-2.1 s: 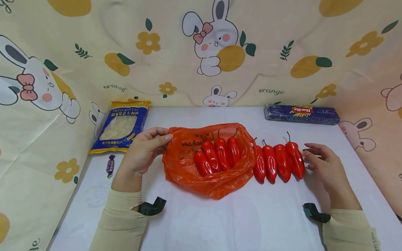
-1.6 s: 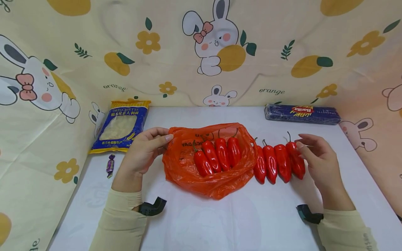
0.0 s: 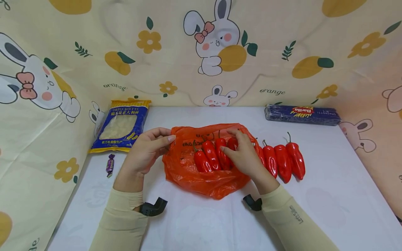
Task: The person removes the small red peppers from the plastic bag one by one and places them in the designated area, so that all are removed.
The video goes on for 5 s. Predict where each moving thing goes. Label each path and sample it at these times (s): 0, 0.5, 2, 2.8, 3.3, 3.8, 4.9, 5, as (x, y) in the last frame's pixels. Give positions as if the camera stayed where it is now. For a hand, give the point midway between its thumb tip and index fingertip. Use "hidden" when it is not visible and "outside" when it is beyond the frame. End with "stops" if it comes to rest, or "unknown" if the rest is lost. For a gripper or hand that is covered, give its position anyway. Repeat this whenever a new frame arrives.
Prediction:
small red pepper: (232, 146) (226, 149) (238, 143) (284, 134) (306, 143) (313, 156) (311, 164) (311, 164)
right hand: (228, 139) (227, 146) (242, 136) (289, 123) (308, 130) (315, 146) (312, 150) (312, 150)

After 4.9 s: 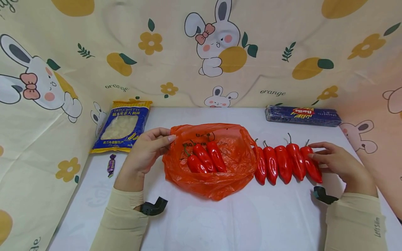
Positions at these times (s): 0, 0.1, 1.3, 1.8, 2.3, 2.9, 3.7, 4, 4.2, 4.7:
right hand: (313, 151) (313, 151) (317, 149) (310, 132) (269, 130) (225, 142) (213, 149) (214, 149) (214, 147) (217, 150)

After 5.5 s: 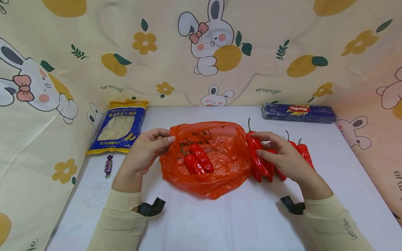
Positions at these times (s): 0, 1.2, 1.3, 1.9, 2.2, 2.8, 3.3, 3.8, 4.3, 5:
small red pepper: (257, 153) (323, 163) (323, 162) (317, 163) (318, 163) (318, 164) (312, 163) stops
right hand: (258, 143) (325, 152) (325, 153) (320, 152) (322, 152) (322, 154) (325, 146) (296, 141) (252, 151) (215, 140)

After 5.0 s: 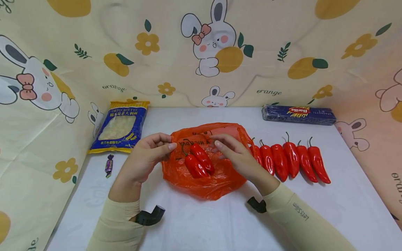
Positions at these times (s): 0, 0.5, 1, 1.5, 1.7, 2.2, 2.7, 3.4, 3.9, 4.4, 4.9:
small red pepper: (202, 158) (202, 158) (200, 154) (202, 153) (206, 153) (214, 154) (227, 153) (268, 150) (306, 148) (331, 152) (333, 165)
right hand: (216, 141) (201, 144) (200, 154) (203, 152) (206, 149) (215, 146) (231, 149) (273, 143) (313, 142) (335, 143) (338, 155)

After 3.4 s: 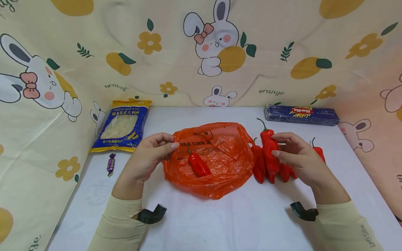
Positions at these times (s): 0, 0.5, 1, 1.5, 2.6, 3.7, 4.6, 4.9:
small red pepper: (270, 151) (308, 149) (335, 154) (336, 166) stops
right hand: (275, 144) (316, 142) (338, 144) (341, 156) (347, 144) (276, 144) (217, 145) (202, 147)

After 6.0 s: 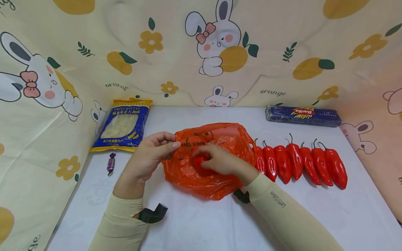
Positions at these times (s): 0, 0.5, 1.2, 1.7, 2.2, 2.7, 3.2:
small red pepper: (200, 163) (201, 158) (224, 148) (242, 147) (271, 146) (308, 150) (344, 158)
right hand: (200, 161) (202, 161) (225, 148) (246, 143) (277, 136) (314, 139) (351, 142)

